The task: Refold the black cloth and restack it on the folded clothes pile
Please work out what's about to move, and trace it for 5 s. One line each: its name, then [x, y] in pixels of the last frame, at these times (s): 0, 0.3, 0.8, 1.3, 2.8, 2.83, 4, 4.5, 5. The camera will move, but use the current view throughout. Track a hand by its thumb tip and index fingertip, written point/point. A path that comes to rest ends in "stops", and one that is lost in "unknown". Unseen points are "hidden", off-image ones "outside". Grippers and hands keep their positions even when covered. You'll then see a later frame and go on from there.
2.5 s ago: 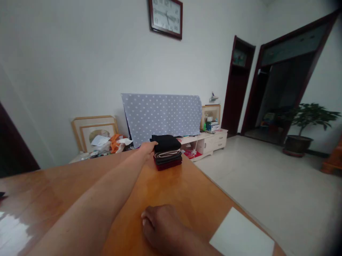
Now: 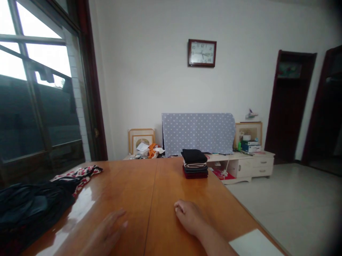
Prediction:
folded black cloth: [194, 155] [194, 155] [189, 154] [194, 157] [195, 157] [195, 157] [191, 147] [190, 155] [191, 155]
left hand: [135, 215]/[135, 207] [171, 179]/[172, 181] [181, 160]/[183, 159] [187, 157]/[185, 153] [176, 152]/[184, 158] [176, 152]/[184, 158] [173, 149]/[184, 150] [180, 151]/[185, 152] [179, 149]/[181, 149]
right hand: [179, 210]/[175, 210] [180, 211]/[177, 214] [188, 157]/[189, 159] [185, 155]/[191, 154] [189, 155]/[193, 156] [189, 155]/[192, 156] [193, 145]/[193, 143] [190, 152]/[190, 153] [193, 148]/[192, 150]

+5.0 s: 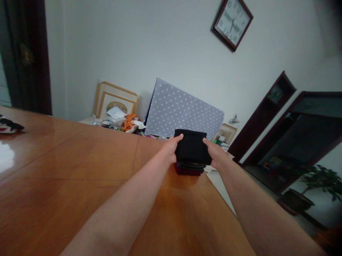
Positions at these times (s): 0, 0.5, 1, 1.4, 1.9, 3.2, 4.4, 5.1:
left hand: [184, 135]/[185, 136] [187, 139]/[188, 139] [171, 130]/[187, 135] [172, 134]/[186, 141] [183, 138]/[186, 143] [188, 154]/[190, 144] [186, 158]/[185, 144] [185, 153]/[183, 144]
right hand: [202, 139]/[198, 142] [202, 146]/[201, 144] [204, 143]/[204, 142] [201, 147]/[202, 147] [203, 145]/[203, 145] [209, 155]/[207, 151] [193, 146]/[191, 146] [192, 147]/[189, 145]

